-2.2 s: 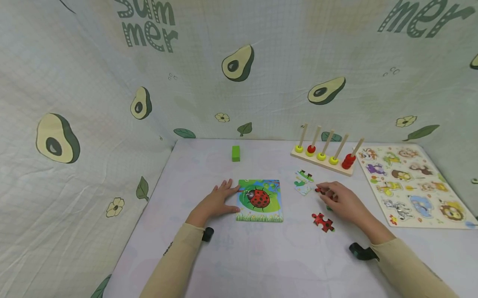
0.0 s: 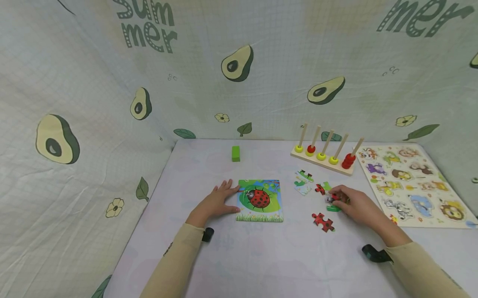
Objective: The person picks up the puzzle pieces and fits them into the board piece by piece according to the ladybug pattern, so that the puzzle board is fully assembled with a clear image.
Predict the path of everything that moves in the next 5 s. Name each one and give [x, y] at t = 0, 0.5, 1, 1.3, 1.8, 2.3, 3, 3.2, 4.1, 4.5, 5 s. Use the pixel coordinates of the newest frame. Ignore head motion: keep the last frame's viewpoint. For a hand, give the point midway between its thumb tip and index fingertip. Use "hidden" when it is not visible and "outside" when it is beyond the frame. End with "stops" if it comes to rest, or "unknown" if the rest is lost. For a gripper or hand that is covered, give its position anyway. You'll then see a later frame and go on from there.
green puzzle piece with ladybug head: [333, 201] [331, 200] [325, 198] [319, 197] [309, 195] [299, 196] [283, 196] [278, 196] [259, 197] [251, 197] [247, 198]
right hand: [335, 201] [335, 197] [329, 197] [325, 196] [317, 194] [305, 195] [287, 195] [282, 196] [263, 197] [255, 198] [251, 200]

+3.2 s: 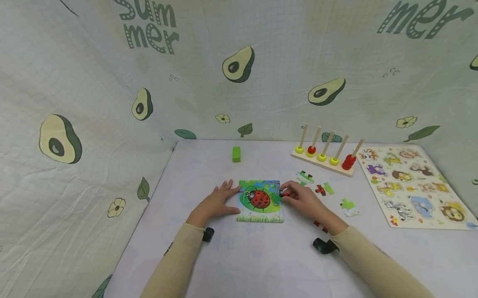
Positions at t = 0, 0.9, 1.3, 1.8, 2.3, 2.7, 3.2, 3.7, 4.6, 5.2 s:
green puzzle piece with ladybug head: [279, 196] [259, 198] [251, 197] [247, 199] stops
right hand: [283, 196] [263, 198] [256, 198] [251, 200] [250, 201] [248, 201] [246, 202] [246, 203] [247, 201] [255, 199]

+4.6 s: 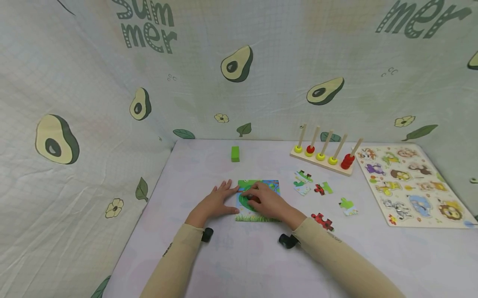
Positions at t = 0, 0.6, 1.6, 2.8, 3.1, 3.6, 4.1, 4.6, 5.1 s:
red black-spotted puzzle piece: [323, 221] [323, 221] [323, 221] [323, 221] [323, 221] [322, 220] [322, 212] [320, 202] [320, 203]
right hand: [246, 201] [254, 199] [287, 201] [318, 215] [319, 219] [319, 223] [320, 214] [321, 203] [323, 201]

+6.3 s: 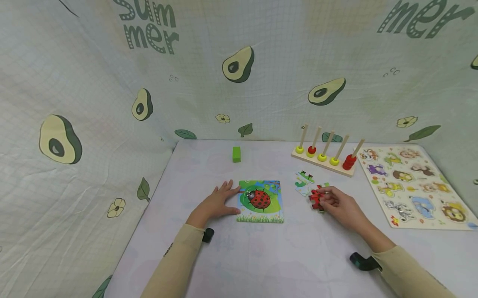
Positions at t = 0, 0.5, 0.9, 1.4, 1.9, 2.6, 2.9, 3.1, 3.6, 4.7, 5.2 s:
red black-spotted puzzle piece: [317, 200] [314, 200] [311, 199] [303, 198] [291, 197] [271, 196] [263, 196] stops
right hand: [323, 199] [320, 200] [317, 200] [309, 199] [296, 199] [276, 197] [269, 198] [266, 197] [263, 198] [259, 200] [258, 201]

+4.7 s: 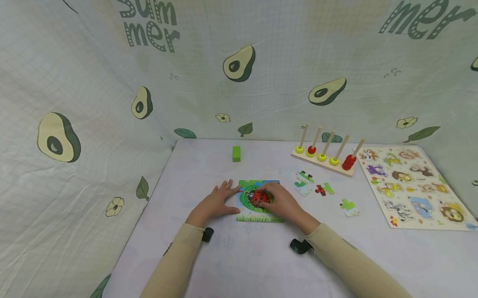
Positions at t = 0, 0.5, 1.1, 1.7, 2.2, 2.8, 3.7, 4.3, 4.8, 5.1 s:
right hand: [259, 200] [258, 201] [258, 202] [257, 203] [258, 203] [258, 202] [267, 199] [281, 198] [301, 195] [314, 193]

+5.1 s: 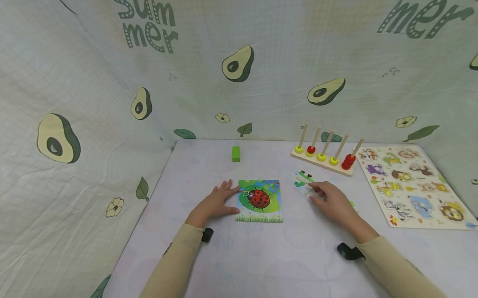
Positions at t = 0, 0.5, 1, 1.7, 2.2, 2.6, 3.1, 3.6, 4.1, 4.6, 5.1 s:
red and light green puzzle piece: [324, 188] [324, 188] [324, 189] [327, 189] [328, 190] [326, 189] [319, 190] [310, 191] [298, 195] [285, 198] [277, 198]
right hand: [314, 193] [327, 190] [326, 189] [327, 190] [331, 189] [330, 189] [326, 189] [316, 191] [304, 195] [290, 198] [279, 198]

